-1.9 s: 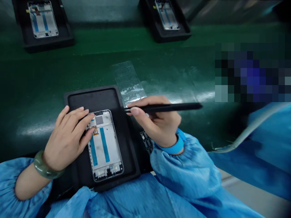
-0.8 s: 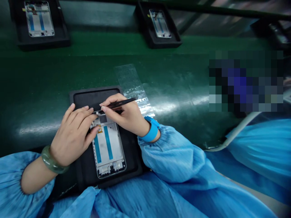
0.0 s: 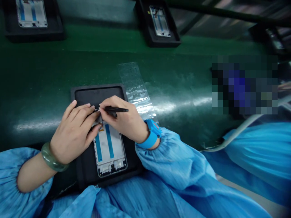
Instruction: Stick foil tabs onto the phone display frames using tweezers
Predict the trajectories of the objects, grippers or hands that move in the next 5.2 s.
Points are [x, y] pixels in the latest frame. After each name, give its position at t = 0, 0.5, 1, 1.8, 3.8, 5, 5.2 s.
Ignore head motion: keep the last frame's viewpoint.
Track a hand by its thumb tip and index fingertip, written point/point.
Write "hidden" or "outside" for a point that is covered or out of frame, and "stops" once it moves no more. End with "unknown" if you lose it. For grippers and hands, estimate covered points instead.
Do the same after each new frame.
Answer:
black tweezers: [114, 110] [117, 103] [116, 107] [203, 92] [179, 123] [190, 121] [164, 124]
black tray with phone display frame: [108, 138] [108, 138] [108, 138] [101, 131] [69, 21] stops
black tray with phone display frame: [34, 15] [34, 15] [34, 15] [34, 15] hidden [103, 143] [103, 143]
left hand: [98, 125]/[99, 113] [98, 125]/[98, 114] [97, 125]/[99, 113] [134, 130]/[124, 126] unknown
right hand: [102, 109]/[100, 109] [102, 108]/[102, 106] [103, 107]/[103, 108] [176, 87]/[176, 89] [166, 123]/[166, 124] [171, 126]/[170, 117] [145, 135]/[144, 123]

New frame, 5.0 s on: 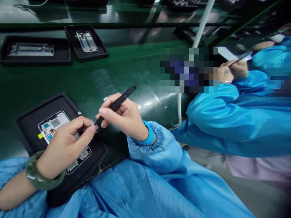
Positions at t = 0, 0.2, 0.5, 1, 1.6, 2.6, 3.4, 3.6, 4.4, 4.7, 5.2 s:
black tweezers: [115, 107] [96, 114] [79, 103] [66, 103] [68, 109] [69, 109] [68, 108] [68, 108] [66, 110] stops
black tray with phone display frame: [61, 145] [61, 145] [68, 143] [64, 142] [60, 138] stops
small silver foil tab: hidden [76, 135] [58, 120] [51, 120] [53, 125] [53, 125] [53, 125] [53, 124] [52, 125] [52, 124] hidden
left hand: [97, 128]/[96, 131] [72, 137]/[74, 131] [55, 137]/[49, 122] [61, 141]/[57, 130] [60, 141]/[57, 134] [61, 143]/[56, 135] [60, 142]/[56, 134] [60, 142]/[56, 134] [56, 141]/[55, 135] stops
right hand: [99, 114]/[104, 108] [77, 125]/[84, 118] [60, 108]/[69, 106] [50, 109]/[61, 106] [52, 118]/[60, 115] [53, 120]/[59, 116] [53, 118]/[59, 116] [53, 117]/[59, 115] [53, 119]/[56, 116] [53, 121]/[55, 118] [52, 122]/[54, 118]

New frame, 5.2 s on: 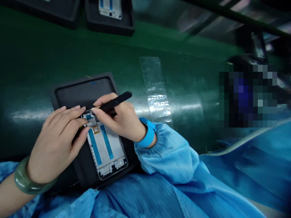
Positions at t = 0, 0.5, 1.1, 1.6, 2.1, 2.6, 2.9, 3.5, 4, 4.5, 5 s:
black tweezers: [112, 104] [107, 131] [117, 93] [113, 98] [107, 114] [112, 111] [109, 115] [115, 101] [111, 103] [114, 102] [108, 108]
left hand: [86, 130]/[87, 123] [86, 129]/[87, 123] [87, 128]/[93, 114] stops
right hand: [93, 111]/[95, 106] [95, 122]/[90, 121] [94, 101]/[99, 95] [93, 106]/[97, 102] [90, 112]/[91, 110] [95, 111]/[94, 111] [94, 110]/[93, 110] [96, 105]/[98, 104] [93, 107]/[94, 106] [95, 105]/[96, 105] [90, 110]/[91, 108]

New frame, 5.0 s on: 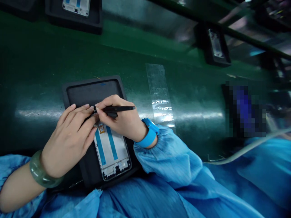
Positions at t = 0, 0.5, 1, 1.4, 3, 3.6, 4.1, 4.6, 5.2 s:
black tweezers: [115, 109] [161, 99] [222, 120] [240, 129] [189, 134] [184, 133] [186, 130] [214, 137] [175, 120]
black tray with phone display frame: [102, 133] [102, 133] [93, 129] [89, 85] [92, 5] stops
black tray with phone display frame: [75, 10] [75, 10] [75, 10] [75, 10] hidden [127, 138] [115, 139] stops
small silver foil tab: hidden hidden hidden hidden hidden hidden [155, 132] [160, 135] [121, 136]
left hand: [94, 128]/[98, 115] [83, 122]/[92, 113] [139, 124]/[119, 116] [133, 81]/[127, 76] unknown
right hand: [98, 109]/[99, 108] [137, 96]/[140, 97] [189, 109]/[194, 109] [200, 116]/[208, 116] [176, 132]/[176, 133] [171, 130]/[171, 129] [172, 128]/[170, 128] [201, 132]/[192, 131] [153, 126]/[150, 118]

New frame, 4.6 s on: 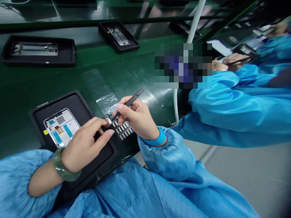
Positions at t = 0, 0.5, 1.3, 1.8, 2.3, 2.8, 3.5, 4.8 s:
black tweezers: [128, 104] [83, 106] [72, 106] [72, 106] [72, 108] [73, 103] [68, 109] [69, 113]
small silver foil tab: [108, 120] [64, 135] [60, 122] [61, 123] [61, 123] [62, 123] hidden hidden
left hand: [110, 130]/[111, 126] [66, 136]/[65, 126] [64, 139]/[60, 130] [64, 139]/[60, 130] [64, 140]/[63, 128] [64, 139]/[65, 127] [65, 138]/[63, 125] [65, 138]/[62, 125]
right hand: [116, 105]/[119, 106] [64, 117]/[75, 113] [55, 116]/[66, 112] [55, 117]/[66, 113] [58, 117]/[66, 114] [56, 111]/[64, 107] [55, 115]/[60, 113] [58, 118]/[56, 117]

